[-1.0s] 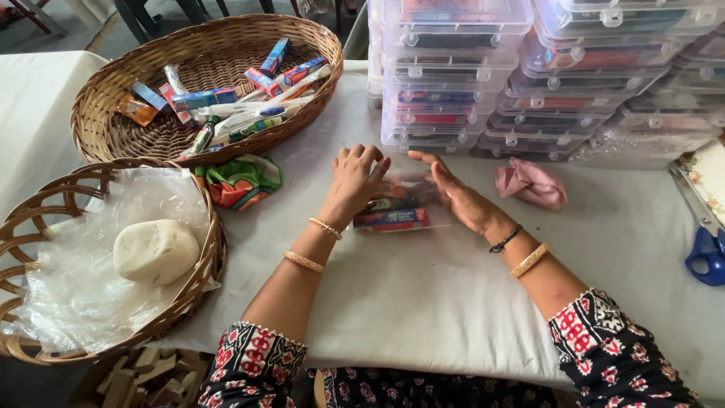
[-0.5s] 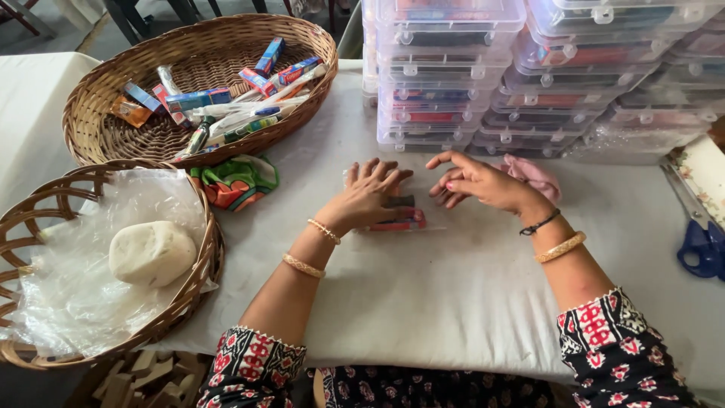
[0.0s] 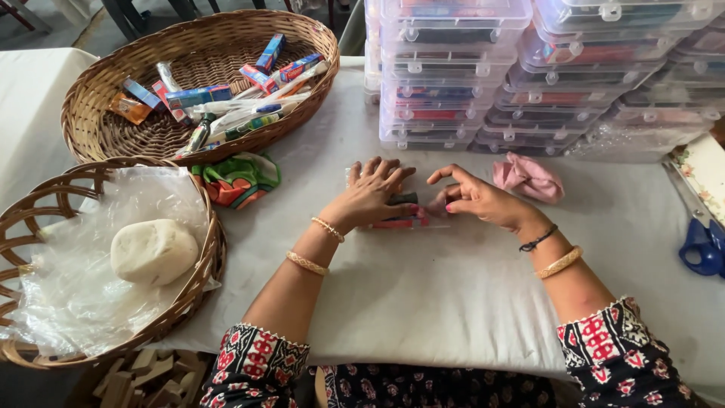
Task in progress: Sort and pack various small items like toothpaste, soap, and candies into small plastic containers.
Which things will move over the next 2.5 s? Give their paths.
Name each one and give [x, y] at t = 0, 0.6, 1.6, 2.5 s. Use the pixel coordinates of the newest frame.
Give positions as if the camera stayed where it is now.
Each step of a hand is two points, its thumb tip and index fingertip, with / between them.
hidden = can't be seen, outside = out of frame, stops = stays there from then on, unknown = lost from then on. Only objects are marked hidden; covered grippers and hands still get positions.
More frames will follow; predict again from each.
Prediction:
right hand: [447, 212]/[428, 185] [425, 226]/[420, 195] [430, 216]/[419, 191] [439, 189]/[442, 177]

